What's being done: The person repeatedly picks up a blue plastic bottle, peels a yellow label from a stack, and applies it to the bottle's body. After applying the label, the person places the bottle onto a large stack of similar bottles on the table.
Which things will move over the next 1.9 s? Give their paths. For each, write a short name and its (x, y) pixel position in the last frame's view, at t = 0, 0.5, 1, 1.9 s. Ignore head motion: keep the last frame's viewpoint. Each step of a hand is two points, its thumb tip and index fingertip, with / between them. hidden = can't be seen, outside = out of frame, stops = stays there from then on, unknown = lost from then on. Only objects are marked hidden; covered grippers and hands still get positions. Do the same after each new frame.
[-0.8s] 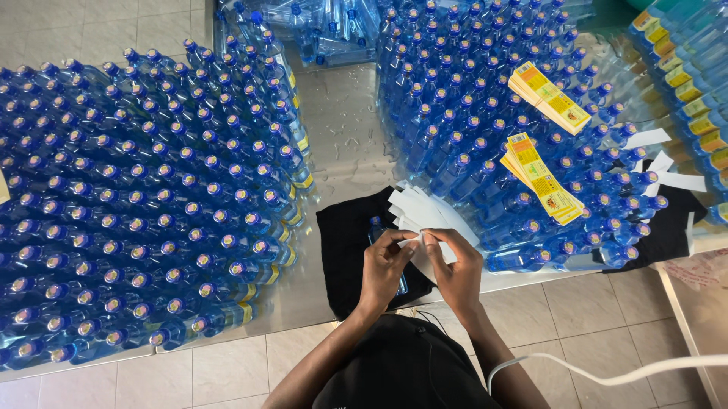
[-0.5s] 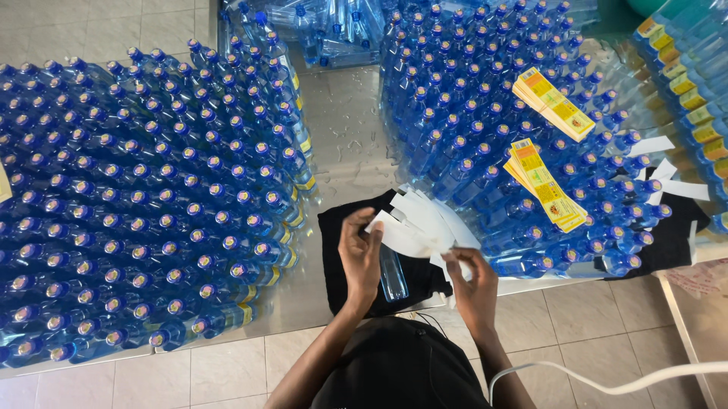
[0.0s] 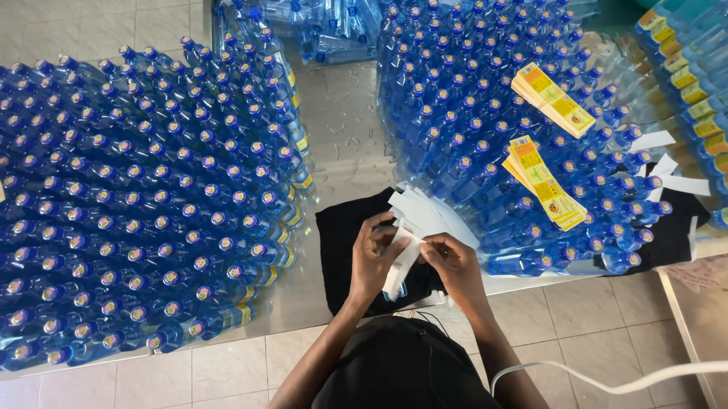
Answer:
yellow label: (402, 262) (420, 268) (417, 273) (469, 244)
white label backing strip: (400, 262) (418, 257) (412, 242) (430, 226)
left hand: (407, 241)/(390, 215) (414, 255)/(416, 240) (387, 231)/(391, 234) (415, 220)/(427, 232)
right hand: (423, 247)/(418, 245) (419, 252)/(416, 247) (434, 254)/(432, 248) (466, 273)/(463, 264)

